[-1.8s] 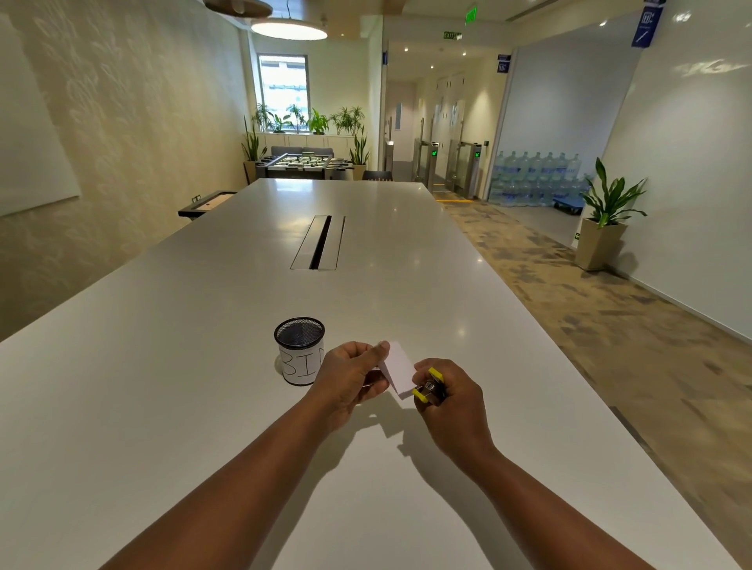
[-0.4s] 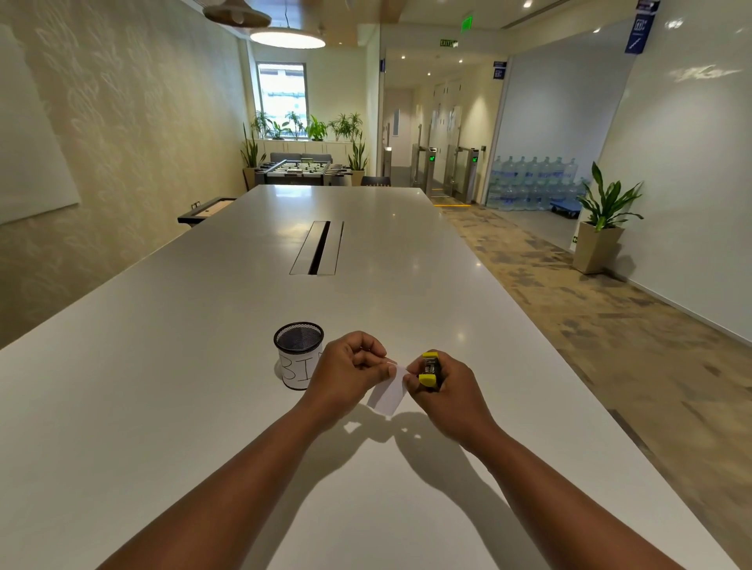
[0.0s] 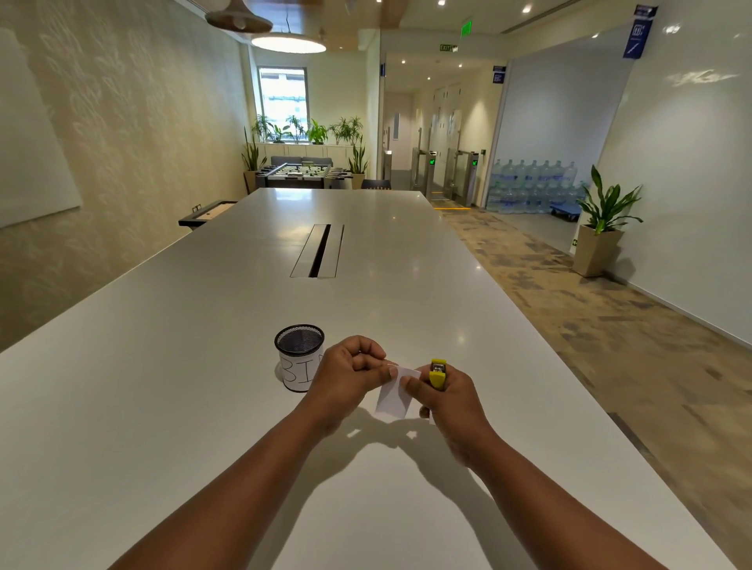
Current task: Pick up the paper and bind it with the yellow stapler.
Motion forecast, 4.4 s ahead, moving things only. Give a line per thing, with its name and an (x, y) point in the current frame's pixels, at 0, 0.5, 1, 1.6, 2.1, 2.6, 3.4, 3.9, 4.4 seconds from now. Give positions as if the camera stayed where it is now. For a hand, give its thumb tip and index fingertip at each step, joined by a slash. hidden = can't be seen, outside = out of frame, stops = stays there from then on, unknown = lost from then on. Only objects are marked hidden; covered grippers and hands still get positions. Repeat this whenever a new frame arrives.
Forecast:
small white paper: (396, 393) (397, 397) (391, 401) (389, 396) (389, 393) (395, 404) (389, 393) (386, 371) (386, 366)
yellow stapler: (435, 381) (442, 383) (435, 392) (431, 403) (433, 402) (436, 394) (443, 405) (414, 416) (412, 413)
left hand: (392, 371)/(379, 360) (390, 375)/(374, 363) (386, 374)/(369, 364) (376, 375)/(363, 366) (376, 371)/(367, 363) (391, 395)/(391, 390) (369, 366)/(380, 377) (374, 375)/(371, 364) (378, 383)/(371, 363)
right hand: (404, 381)/(410, 383) (413, 372)/(414, 388) (405, 384)/(411, 407) (402, 402)/(404, 395) (408, 401)/(407, 396) (414, 390)/(411, 384) (421, 371)/(424, 381) (398, 399)/(404, 380) (399, 394)/(402, 386)

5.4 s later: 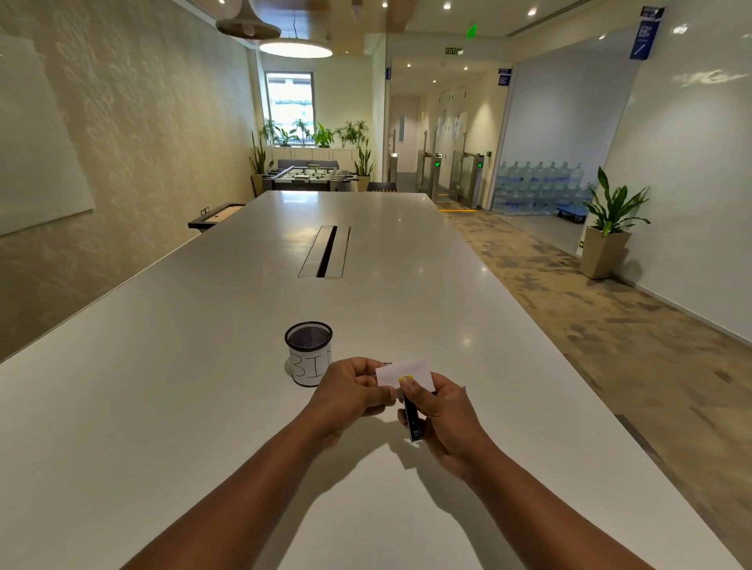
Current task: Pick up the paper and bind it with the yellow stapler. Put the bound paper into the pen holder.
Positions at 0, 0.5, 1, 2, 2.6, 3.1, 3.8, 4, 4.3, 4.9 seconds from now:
small white paper: (404, 375) (402, 386) (395, 383) (369, 384) (381, 393) (400, 389) (392, 413) stops
yellow stapler: (412, 413) (412, 429) (406, 414) (388, 376) (398, 380) (401, 389) stops
left hand: (397, 391)/(392, 371) (407, 392)/(412, 389) (381, 378)/(390, 388) (370, 391)/(369, 382) (372, 393)/(368, 378) (385, 391)/(393, 399) (389, 409)/(386, 401) stops
right hand: (402, 379)/(396, 374) (401, 389)/(395, 386) (391, 386)/(386, 393) (389, 397)/(404, 397) (395, 404)/(398, 377) (413, 398)/(408, 393) (407, 413)/(400, 411) stops

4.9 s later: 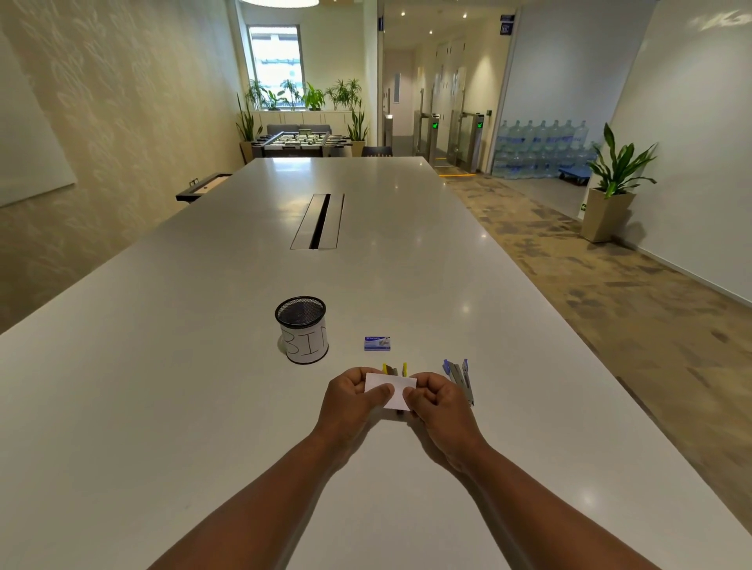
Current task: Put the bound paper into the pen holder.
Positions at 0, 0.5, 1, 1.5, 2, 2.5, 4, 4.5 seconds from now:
small white paper: (391, 391) (391, 392) (394, 388) (384, 330) (372, 290) (378, 274) (307, 295) hidden
left hand: (388, 388)/(383, 379) (388, 391)/(381, 380) (385, 399)/(379, 378) (391, 351)/(380, 329) (370, 306)/(356, 281) (345, 284)/(352, 264) (257, 393)/(264, 390) (257, 390)/(269, 384)
right hand: (408, 392)/(402, 390) (407, 392)/(402, 389) (411, 388)/(404, 384) (404, 343)/(402, 334) (384, 311)/(384, 291) (395, 300)/(392, 283) (333, 291)/(321, 297) (316, 307)/(309, 315)

